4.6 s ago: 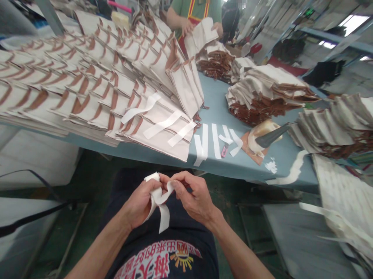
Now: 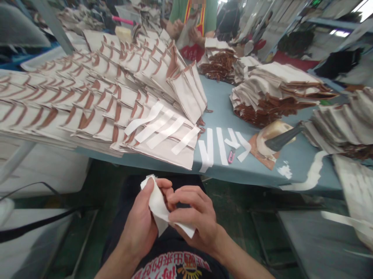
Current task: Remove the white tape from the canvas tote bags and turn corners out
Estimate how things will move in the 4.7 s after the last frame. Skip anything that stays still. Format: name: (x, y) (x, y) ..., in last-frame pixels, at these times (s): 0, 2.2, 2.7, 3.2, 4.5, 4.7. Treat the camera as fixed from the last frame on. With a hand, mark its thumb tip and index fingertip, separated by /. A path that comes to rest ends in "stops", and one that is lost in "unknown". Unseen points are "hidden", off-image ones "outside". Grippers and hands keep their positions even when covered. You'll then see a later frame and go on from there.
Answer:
bundle of white tape strips: (156, 203) hidden hidden (140, 201) (161, 206) (159, 207)
white tape strip: (184, 227) hidden (113, 97) (115, 114) stops

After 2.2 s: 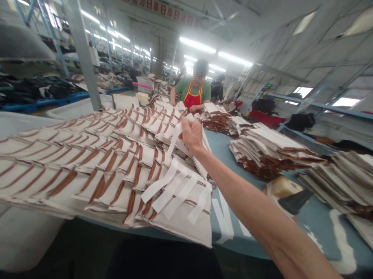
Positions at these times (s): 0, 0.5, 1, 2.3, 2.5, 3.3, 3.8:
white tape strip: hidden (140, 159) (137, 176) stops

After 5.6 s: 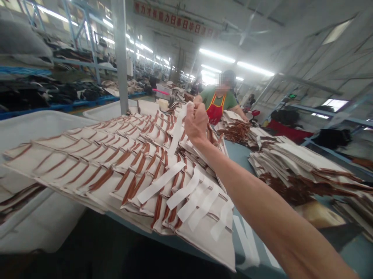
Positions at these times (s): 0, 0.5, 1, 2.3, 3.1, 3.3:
white tape strip: (177, 132) (151, 159) (144, 162) stops
right hand: (191, 99)/(189, 108) (121, 164)/(124, 165) (175, 188)/(172, 171) outside outside outside

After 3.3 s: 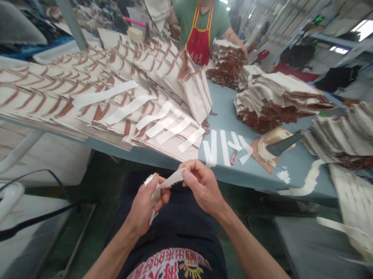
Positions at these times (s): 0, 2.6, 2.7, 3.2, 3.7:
bundle of white tape strips: (153, 197) (134, 197) (133, 196) (156, 198) (158, 193)
white tape strip: (170, 181) (79, 99) stops
left hand: (163, 173)/(168, 194) (141, 176)/(150, 188) (139, 173)/(147, 187) (150, 170)/(155, 167) (162, 169)/(168, 176)
right hand: (181, 170)/(183, 178) (117, 119)/(112, 113) (129, 129)/(124, 123) (170, 208)/(163, 200) (180, 195)/(180, 206)

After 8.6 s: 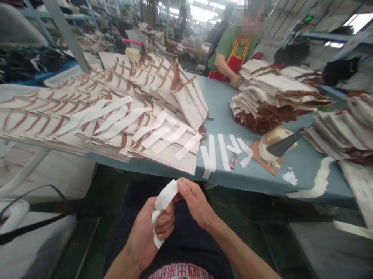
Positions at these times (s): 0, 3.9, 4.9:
bundle of white tape strips: (157, 223) (142, 203) (162, 206)
white tape strip: (166, 195) (56, 128) (56, 128)
left hand: (168, 203)/(167, 215) (141, 175)/(149, 169) (169, 187)/(172, 190)
right hand: (178, 181)/(175, 196) (164, 205)/(157, 200) (177, 195)/(176, 203)

